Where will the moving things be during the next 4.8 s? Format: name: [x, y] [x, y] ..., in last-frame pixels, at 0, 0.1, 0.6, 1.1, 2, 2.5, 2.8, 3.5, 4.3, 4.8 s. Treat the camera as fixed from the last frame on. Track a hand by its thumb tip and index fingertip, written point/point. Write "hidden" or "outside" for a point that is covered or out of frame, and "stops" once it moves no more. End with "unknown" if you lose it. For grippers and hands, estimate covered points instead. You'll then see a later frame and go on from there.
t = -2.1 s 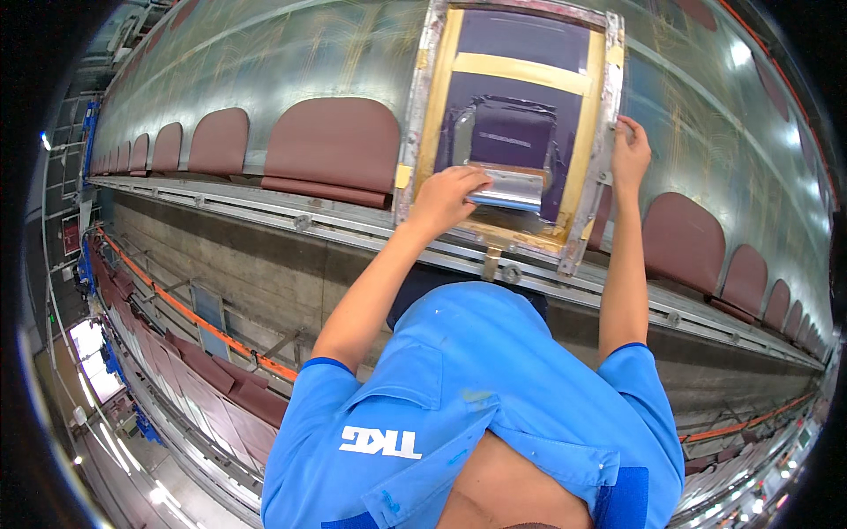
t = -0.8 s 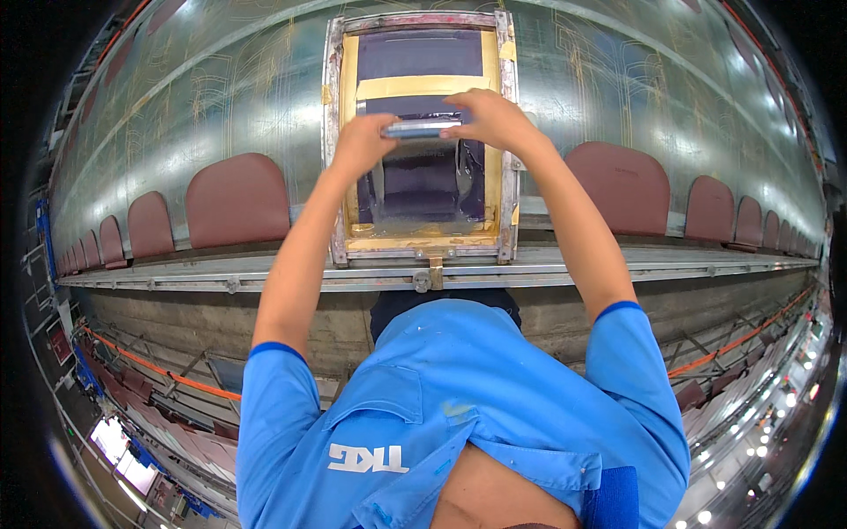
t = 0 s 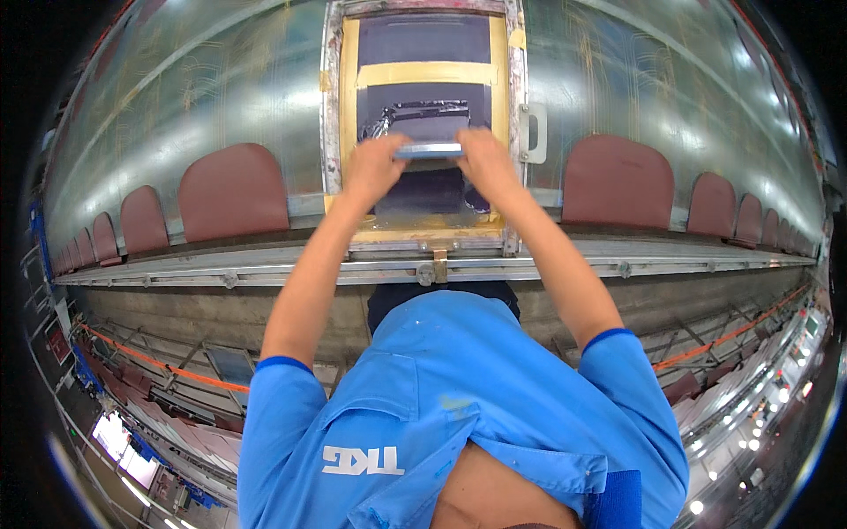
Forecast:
metal screen-printing frame with purple mesh and yellow tape: [423, 122] [423, 122] [423, 122] [423, 121] [275, 143] [258, 148] [258, 148] [258, 148] [279, 140] [195, 161]
squeegee with silver and blue handle: [429, 151] [427, 160] [430, 172] [429, 189] [268, 221] [260, 158] [252, 128] [253, 158] [259, 199] [195, 225]
left hand: [406, 156]/[408, 143] [405, 163]/[408, 149] [404, 176]/[411, 163] [404, 205]/[412, 183] [256, 246]/[253, 222] [241, 176]/[244, 158] [241, 147]/[242, 129] [241, 170]/[243, 155] [245, 213]/[245, 195] [190, 242]/[186, 225]
right hand: [452, 155]/[460, 145] [452, 163]/[459, 151] [453, 179]/[461, 163] [535, 94]/[536, 92] [354, 101]/[362, 98] [292, 125]/[306, 96] [268, 138]/[274, 124] [270, 163]/[272, 150] [356, 101]/[368, 93] [241, 113]/[251, 108]

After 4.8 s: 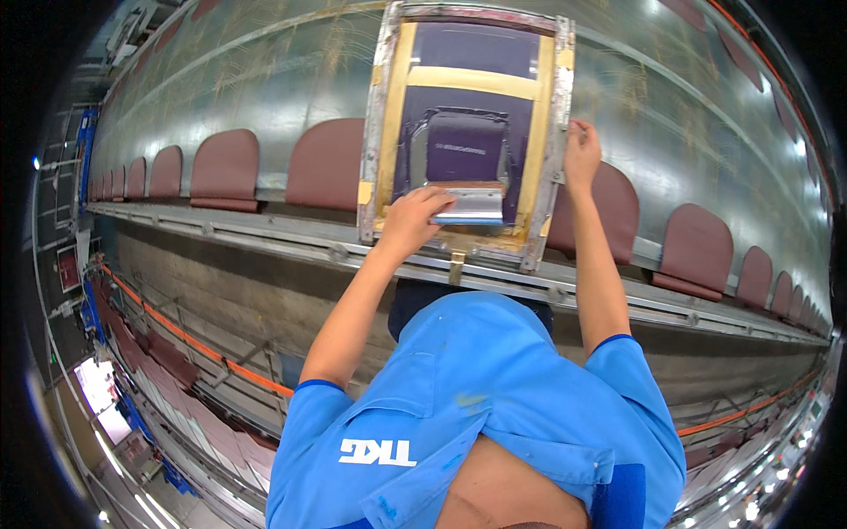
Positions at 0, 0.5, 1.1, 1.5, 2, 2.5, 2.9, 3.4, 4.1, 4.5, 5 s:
metal screen-printing frame with purple mesh and yellow tape: [466, 132] [382, 132] [373, 130] [373, 130] [373, 130] [373, 130] [391, 134] [368, 125] [363, 136] [347, 134] [347, 134]
squeegee with silver and blue handle: [466, 204] [369, 205] [380, 113] [378, 135] [374, 146] [370, 178] [374, 183] [356, 196] [337, 229] [345, 120] [348, 119]
left hand: [439, 221]/[453, 198] [345, 228]/[353, 202] [362, 123]/[368, 111] [359, 142]/[363, 129] [354, 151]/[361, 139] [350, 179]/[357, 169] [349, 199]/[360, 178] [331, 215]/[342, 192] [313, 243]/[324, 223] [324, 130]/[331, 117] [329, 132]/[333, 117]
right hand: [572, 123]/[573, 123] [478, 114]/[481, 113] [391, 119]/[404, 101] [398, 144]/[406, 133] [398, 154]/[402, 141] [385, 188]/[390, 168] [483, 116]/[491, 114] [465, 102]/[470, 103] [459, 122]/[464, 118] [359, 124]/[375, 100] [367, 128]/[377, 118]

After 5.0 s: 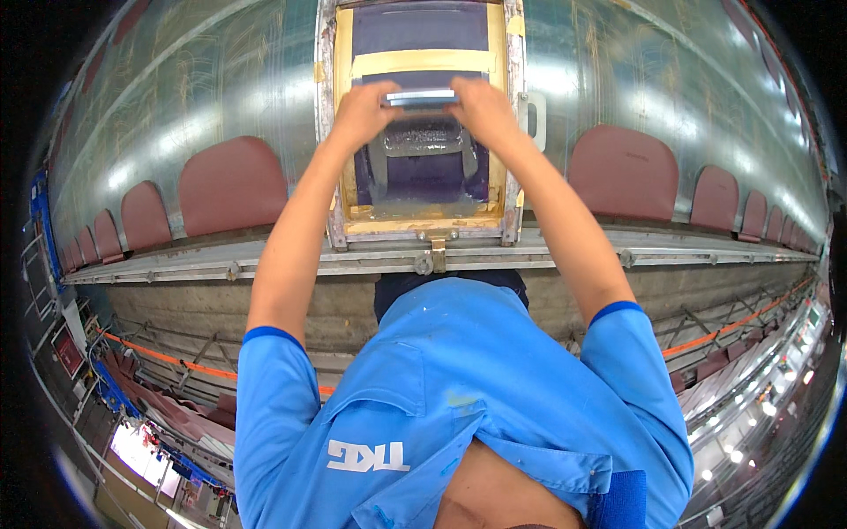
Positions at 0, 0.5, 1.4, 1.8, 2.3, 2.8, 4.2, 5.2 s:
metal screen-printing frame with purple mesh and yellow tape: [421, 115] [421, 115] [417, 102] [295, 112] [282, 126] [263, 124] [263, 124] [280, 120]
squeegee with silver and blue handle: [422, 98] [424, 106] [424, 174] [299, 186] [281, 214] [267, 135] [267, 167] [277, 206]
left hand: [400, 114]/[399, 97] [400, 117]/[401, 102] [397, 191]/[408, 166] [286, 208]/[285, 185] [269, 239]/[268, 214] [245, 151]/[248, 135] [254, 171]/[256, 159] [262, 225]/[268, 203]
right hand: [448, 106]/[459, 94] [452, 116]/[458, 102] [532, 66]/[534, 62] [390, 61]/[393, 59] [367, 83]/[371, 79] [281, 112]/[296, 85] [293, 161]/[290, 156] [364, 77]/[369, 76]

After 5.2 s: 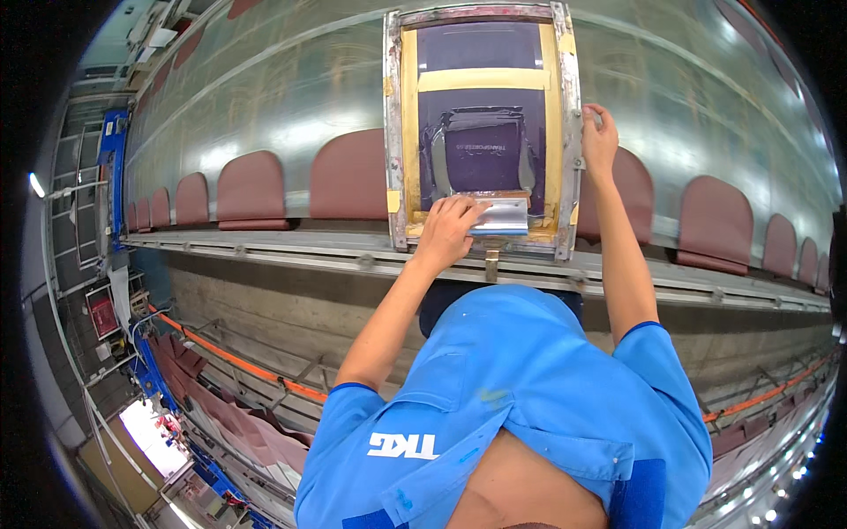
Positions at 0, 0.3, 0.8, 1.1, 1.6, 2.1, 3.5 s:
metal screen-printing frame with purple mesh and yellow tape: [482, 130] [485, 133] [483, 140] [479, 139] [479, 139] [479, 139] [457, 133]
squeegee with silver and blue handle: [491, 214] [474, 205] [452, 184] [478, 142] [481, 147] [482, 162] [462, 212]
left hand: [464, 232]/[483, 208] [457, 227]/[460, 201] [457, 202]/[445, 184] [457, 158]/[463, 141] [467, 156]/[472, 138] [465, 168]/[470, 151] [433, 228]/[453, 205]
right hand: [582, 108]/[581, 108] [584, 124]/[584, 122] [581, 125]/[583, 121] [517, 131]/[526, 106] [500, 156]/[505, 143] [502, 168]/[505, 154] [563, 103]/[566, 99]

